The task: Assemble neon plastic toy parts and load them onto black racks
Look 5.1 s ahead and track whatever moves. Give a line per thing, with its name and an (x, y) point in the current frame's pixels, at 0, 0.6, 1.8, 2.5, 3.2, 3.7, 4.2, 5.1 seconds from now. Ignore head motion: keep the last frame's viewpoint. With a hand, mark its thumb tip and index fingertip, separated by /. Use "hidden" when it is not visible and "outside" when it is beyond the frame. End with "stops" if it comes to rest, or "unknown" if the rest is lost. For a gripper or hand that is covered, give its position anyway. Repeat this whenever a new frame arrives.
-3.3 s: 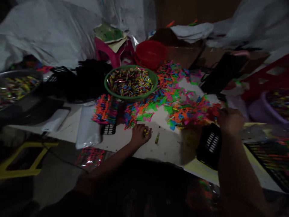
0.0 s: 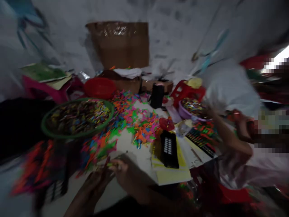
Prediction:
bunch of small shiny tubes: (102, 168) (95, 179) (88, 184) (84, 179) (104, 176) (108, 174) (111, 174) (101, 170)
small yellow foil tube: (112, 165) (111, 166) (100, 168) hidden hidden hidden hidden hidden
pink plastic toy part: hidden hidden hidden (104, 158) (115, 158) (103, 164) (100, 165) (116, 155)
green plastic toy part: hidden (103, 149) (103, 149) (106, 151) (126, 154) (122, 163) (124, 164) (117, 153)
left hand: (118, 166)/(119, 155) (103, 177)/(104, 173) (94, 176)/(93, 177) (94, 176)/(90, 177) (114, 175)/(110, 171) (116, 173)/(112, 167) (118, 175)/(116, 168) (109, 169)/(108, 165)
right hand: (110, 169)/(104, 163) (111, 172)/(112, 174) (101, 172)/(102, 174) (116, 153)/(114, 149) (125, 155)/(125, 156) (120, 163)/(117, 162) (118, 164)/(117, 165) (116, 155)/(115, 156)

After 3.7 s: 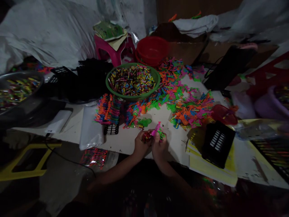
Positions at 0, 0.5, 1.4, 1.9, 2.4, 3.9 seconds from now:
bunch of small shiny tubes: (147, 137) (150, 138) (142, 132) (144, 133) (137, 132) (140, 132)
pink plastic toy part: (156, 130) (154, 129) (173, 128) stops
green plastic toy part: (161, 134) (163, 136) (156, 124) (157, 127) (175, 122) hidden
left hand: (153, 139)/(151, 133) (155, 142)/(155, 136) (149, 134)/(147, 130) (153, 139)/(153, 134) (145, 134)/(143, 132) (147, 133)/(145, 131)
right hand: (159, 133)/(155, 132) (158, 134)/(156, 134) (156, 125)/(153, 126) unknown

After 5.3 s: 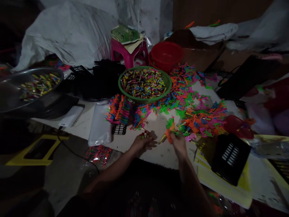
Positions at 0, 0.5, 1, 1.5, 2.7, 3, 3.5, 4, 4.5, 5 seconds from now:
bunch of small shiny tubes: (146, 136) (134, 134) (139, 128) (135, 131) (149, 133) (149, 135) (151, 138) (140, 131) (138, 126) (142, 133)
orange plastic toy part: (169, 134) (181, 132) hidden hidden hidden hidden hidden hidden hidden hidden
green plastic toy part: hidden hidden hidden hidden hidden hidden (157, 125) (157, 125) (153, 136) (151, 135)
left hand: (152, 138)/(150, 136) (140, 135)/(138, 133) (148, 130)/(147, 128) (142, 132)/(140, 130) (159, 137)/(156, 133) (159, 139)/(155, 133) (158, 142)/(156, 135) (151, 134)/(147, 134) (145, 128)/(143, 126) (150, 135)/(147, 134)
right hand: (174, 129)/(174, 128) (145, 133)/(145, 134) (156, 131)/(155, 129) (152, 122)/(153, 122) (168, 131)/(172, 136) (164, 131)/(165, 129) (167, 133)/(168, 127) (181, 126)/(184, 120) (154, 145)/(156, 136) (154, 137)/(154, 130)

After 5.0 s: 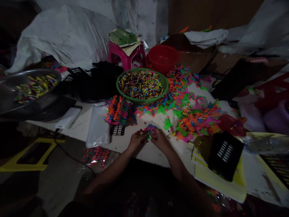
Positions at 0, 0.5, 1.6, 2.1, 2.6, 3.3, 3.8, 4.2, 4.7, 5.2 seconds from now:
bunch of small shiny tubes: (141, 133) hidden (150, 134) (152, 139) (150, 137) (147, 134) (149, 135) (151, 139) (146, 139) (142, 132)
blue plastic toy part: (151, 128) (150, 128) (170, 129) (167, 129) hidden hidden hidden hidden hidden hidden
green plastic toy part: (149, 135) (148, 139) (169, 126) (169, 125) hidden hidden hidden hidden hidden hidden
pink plastic toy part: hidden (151, 141) hidden hidden (144, 143) (156, 128) (159, 130) (157, 130) hidden hidden
right hand: (153, 138)/(152, 130) (149, 130)/(151, 128) (162, 129)/(160, 131) (161, 130)/(160, 135) (144, 144)/(147, 137) (160, 128)/(158, 130) (163, 130)/(161, 133) (163, 128)/(161, 131) (163, 132)/(158, 127) (156, 135)/(154, 127)

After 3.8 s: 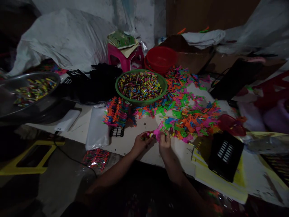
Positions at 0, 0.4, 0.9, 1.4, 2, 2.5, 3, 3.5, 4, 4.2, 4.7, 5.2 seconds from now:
bunch of small shiny tubes: (148, 136) (150, 139) (146, 140) (141, 133) (145, 132) (146, 135) (144, 128) (137, 129) (135, 132) (138, 134) (146, 135) (142, 133)
blue plastic toy part: hidden hidden (152, 131) (153, 128) (157, 130) (156, 132) (169, 124) (172, 120) hidden hidden hidden hidden
pink plastic toy part: hidden hidden hidden hidden hidden hidden hidden (142, 122) (151, 138) (154, 136) (158, 137) hidden
green plastic toy part: hidden hidden hidden hidden hidden hidden hidden hidden (149, 135) (157, 134) (164, 135) (158, 136)
left hand: (155, 137)/(153, 133) (155, 140)/(154, 134) (150, 142)/(152, 139) (149, 134)/(147, 133) (153, 135)/(151, 131) (152, 133)/(154, 133) (148, 128)/(147, 123) (144, 132)/(144, 128) (142, 131)/(141, 130) (145, 136)/(144, 134) (153, 136)/(152, 134) (150, 133)/(149, 131)
right hand: (162, 131)/(160, 134) (162, 129)/(160, 131) (162, 133)/(157, 128) (155, 135)/(153, 128) (156, 131)/(156, 132) (157, 132)/(156, 134) (171, 128)/(172, 129) (172, 126)/(173, 121) (149, 141)/(148, 131) (151, 137)/(155, 136) (157, 131)/(156, 132) (179, 125)/(183, 124)

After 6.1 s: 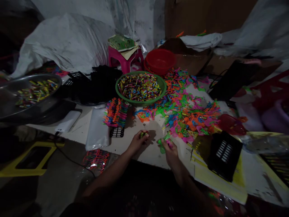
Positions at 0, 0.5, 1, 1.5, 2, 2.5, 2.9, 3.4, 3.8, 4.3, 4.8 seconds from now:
bunch of small shiny tubes: (143, 134) (148, 138) (151, 140) (150, 140) (142, 124) (154, 136) (154, 139) (155, 140) hidden hidden hidden
green plastic toy part: (162, 144) (159, 140) (159, 140) (169, 135) hidden hidden hidden hidden hidden hidden hidden
orange plastic toy part: (144, 117) (144, 117) (144, 117) (154, 134) (162, 137) (163, 139) (162, 139) (161, 138) (160, 135) hidden hidden
left hand: (149, 135)/(148, 133) (155, 138)/(155, 139) (158, 141)/(157, 144) (153, 138)/(154, 132) (145, 123)/(143, 119) (161, 136)/(158, 139) (161, 140)/(157, 143) (159, 140)/(162, 138) (161, 143)/(161, 136) (153, 135)/(150, 126) (151, 134)/(150, 126)
right hand: (161, 141)/(158, 143) (160, 134)/(156, 134) (160, 134)/(159, 138) (168, 136)/(168, 132) (160, 138)/(159, 137) (161, 138)/(160, 139) (161, 137)/(158, 136) (162, 136)/(159, 135) (165, 134)/(162, 136) (164, 93)/(162, 90) (154, 92)/(151, 91)

